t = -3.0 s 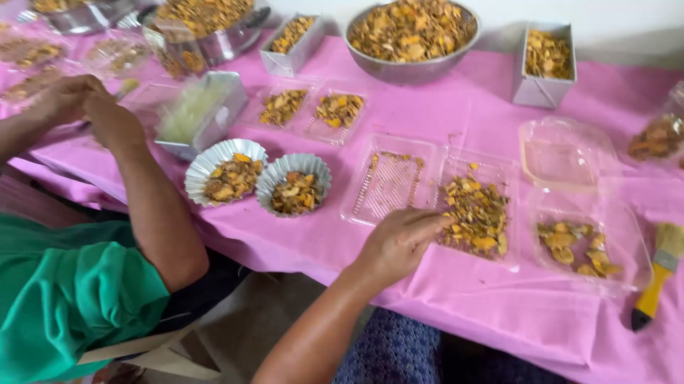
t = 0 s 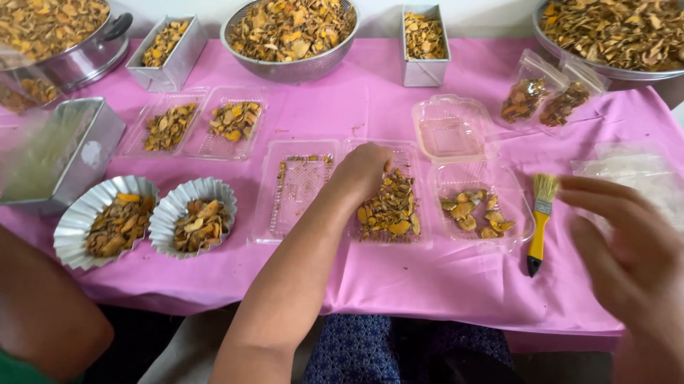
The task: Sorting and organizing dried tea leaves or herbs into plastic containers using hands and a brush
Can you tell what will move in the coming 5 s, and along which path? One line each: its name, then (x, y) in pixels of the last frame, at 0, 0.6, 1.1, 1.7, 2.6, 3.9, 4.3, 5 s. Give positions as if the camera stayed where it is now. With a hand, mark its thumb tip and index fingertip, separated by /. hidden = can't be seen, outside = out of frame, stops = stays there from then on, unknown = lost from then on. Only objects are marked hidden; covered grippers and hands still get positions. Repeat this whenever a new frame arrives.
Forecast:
yellow-handled paintbrush: (540, 225) (540, 225) (540, 225) (555, 237) (473, 136) (432, 161) (447, 158) (511, 119)
dried orange-brown herb slice: (386, 171) (377, 153) (375, 150) (373, 143) (388, 142) (420, 144) (431, 152) (451, 166)
left hand: (368, 177)/(382, 177) (370, 155)/(386, 143) (371, 147)/(379, 131) (369, 139)/(373, 124) (385, 148)/(389, 122) (414, 151)/(416, 119) (383, 136)/(374, 99) (448, 164)/(458, 143)
right hand: (554, 210)/(544, 188) (560, 232)/(523, 214) (576, 233)/(550, 213) (594, 249)/(554, 229) (447, 138)/(446, 113) (423, 152)/(426, 152) (436, 154)/(426, 145) (498, 110)/(490, 106)

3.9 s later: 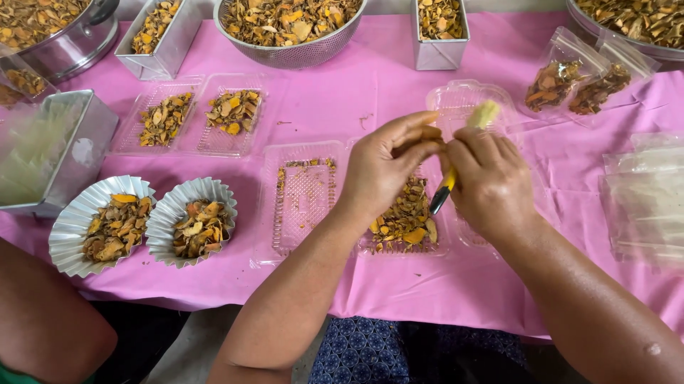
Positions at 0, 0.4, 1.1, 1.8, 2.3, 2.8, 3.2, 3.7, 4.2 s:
yellow-handled paintbrush: (457, 165) (481, 171) (550, 115) (541, 120) (536, 121) (532, 125) (470, 168) (495, 153) (481, 159)
dried orange-brown herb slice: (439, 141) (452, 150) (474, 165) hidden hidden hidden hidden hidden hidden
dried brown herb slice: hidden hidden hidden hidden hidden (416, 162) (418, 151) (421, 137) (441, 135)
left hand: (432, 149)/(436, 113) (398, 131)/(387, 89) (471, 163)/(483, 138) (410, 216)/(413, 218) (427, 209)/(414, 198) (401, 162)/(411, 161) (394, 146)/(388, 113) (417, 147)/(413, 107) (431, 142)/(431, 120)
right hand: (443, 149)/(446, 150) (461, 156)/(449, 145) (531, 101)/(521, 95) (521, 105)/(513, 101) (517, 108)/(509, 102) (507, 113)/(498, 110) (440, 158)/(438, 144) (465, 139)/(466, 124) (466, 149)/(457, 148)

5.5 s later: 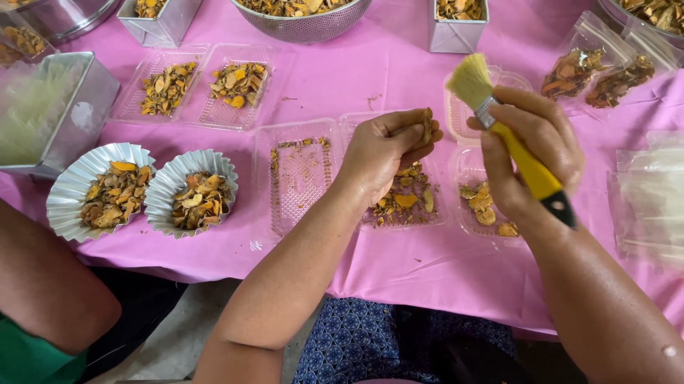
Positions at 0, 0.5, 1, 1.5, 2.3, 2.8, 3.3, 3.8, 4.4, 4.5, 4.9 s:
yellow-handled paintbrush: (513, 144) (514, 133) (560, 108) (560, 104) (540, 114) (483, 176) (517, 137) (493, 141) (482, 168) (504, 144) (534, 120)
dried brown herb slice: (427, 127) (425, 118) (426, 132) (514, 186) hidden hidden hidden hidden hidden hidden hidden
dried bright orange herb slice: (405, 199) (405, 199) (405, 199) (407, 190) (410, 176) (401, 127) (418, 111) (464, 125) (408, 120) (414, 120) (418, 132)
left hand: (422, 128)/(432, 115) (423, 126)/(429, 113) (423, 140)/(425, 129) (497, 185)/(507, 183) (388, 174)/(399, 181) (398, 127)/(399, 119) (416, 111)/(417, 101) (460, 135)/(464, 118) (410, 128)/(409, 102) (403, 128)/(405, 105) (410, 139)/(412, 119)
right hand: (485, 134)/(484, 112) (487, 123)/(486, 106) (538, 93)/(536, 87) (545, 88)/(539, 83) (517, 101)/(513, 93) (447, 167)/(437, 161) (492, 124)/(482, 115) (474, 127)/(471, 119) (480, 158)/(453, 145) (490, 141)/(470, 128) (513, 110)/(504, 101)

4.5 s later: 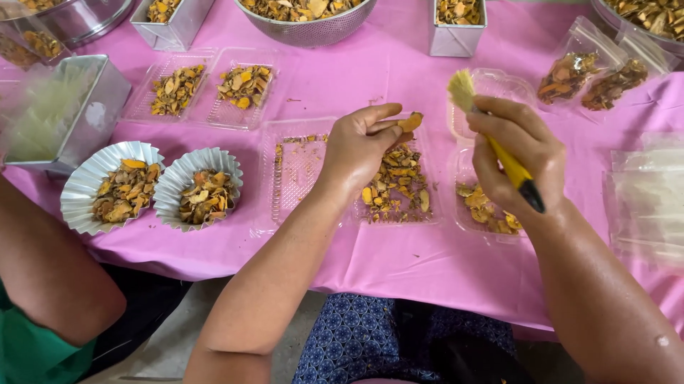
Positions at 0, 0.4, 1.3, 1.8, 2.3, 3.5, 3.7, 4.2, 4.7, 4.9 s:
yellow-handled paintbrush: (496, 144) (525, 122) (515, 122) (514, 125) (518, 125) (473, 151) (480, 150) (505, 150) (494, 152) (561, 116)
dried bright orange herb slice: (410, 122) (414, 133) (501, 208) stops
small dried orange-brown herb slice: hidden hidden hidden hidden hidden (435, 144) (444, 141) (419, 132) (416, 126) (451, 137)
left hand: (400, 130)/(402, 107) (408, 140)/(409, 121) (349, 188)/(356, 184) (375, 169)/(384, 173) (387, 155)/(399, 153) (426, 149)/(438, 142) (435, 143)/(440, 137) (416, 127)/(418, 123) (411, 120)/(414, 112) (448, 133)/(455, 136)
right hand: (483, 141)/(463, 128) (506, 112)/(496, 103) (504, 116)/(493, 105) (503, 118)/(491, 107) (501, 118)/(490, 108) (446, 146)/(443, 134) (455, 143)/(453, 136) (469, 144)/(470, 127) (463, 140)/(460, 139) (527, 103)/(521, 94)

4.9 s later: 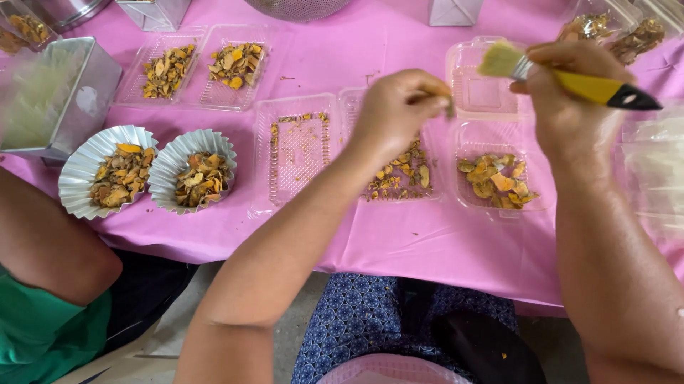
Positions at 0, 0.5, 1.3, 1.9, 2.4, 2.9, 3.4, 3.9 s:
yellow-handled paintbrush: (569, 81) (550, 81) (534, 89) (495, 114) (501, 110) (473, 125) (461, 128) (476, 146)
small dried yellow herb slice: hidden hidden hidden (401, 121) (408, 110) (436, 116) (434, 108) (401, 102)
left hand: (447, 104)/(454, 107) (415, 126)/(418, 133) (397, 118)/(404, 122) (406, 109)/(405, 102) (404, 117)/(406, 107) (429, 116)/(441, 110) (434, 114)/(428, 94) (401, 105)/(393, 85)
right hand: (532, 68)/(526, 58) (528, 73)/(520, 66) (514, 79)/(505, 74) (461, 112)/(457, 103) (464, 103)/(460, 92) (437, 123)/(438, 111) (441, 118)/(435, 114) (459, 140)/(438, 136)

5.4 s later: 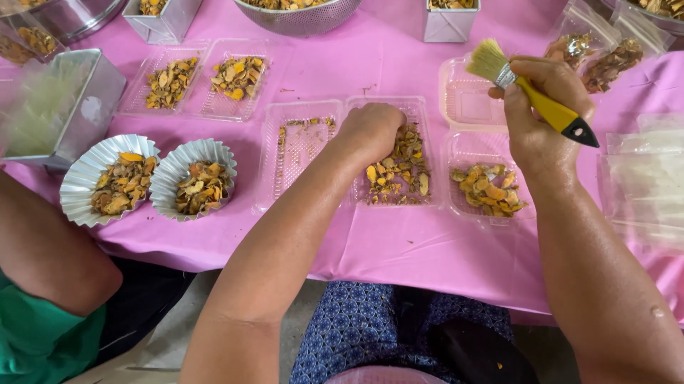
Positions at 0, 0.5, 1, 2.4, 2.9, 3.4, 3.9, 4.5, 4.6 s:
yellow-handled paintbrush: (533, 96) (528, 100) (459, 141) (464, 135) (471, 155) (521, 104) (522, 102) (512, 107) (510, 108)
dried tan herb slice: hidden hidden (388, 119) (435, 125) (402, 121) (415, 128) hidden hidden hidden
left hand: (376, 138)/(393, 146) (382, 122)/(398, 131) (391, 131)/(397, 106) (428, 128)/(434, 123) (397, 128)/(399, 124) (411, 134)/(416, 132) (402, 150)/(387, 149) (378, 157)/(385, 161) (374, 152)/(385, 159)
right hand: (514, 89)/(509, 73) (508, 93)/(504, 76) (437, 141)/(428, 129) (452, 123)/(444, 122) (464, 150)/(439, 143) (501, 103)/(487, 95) (501, 101)/(493, 89) (495, 105)/(482, 96) (493, 107)/(482, 95)

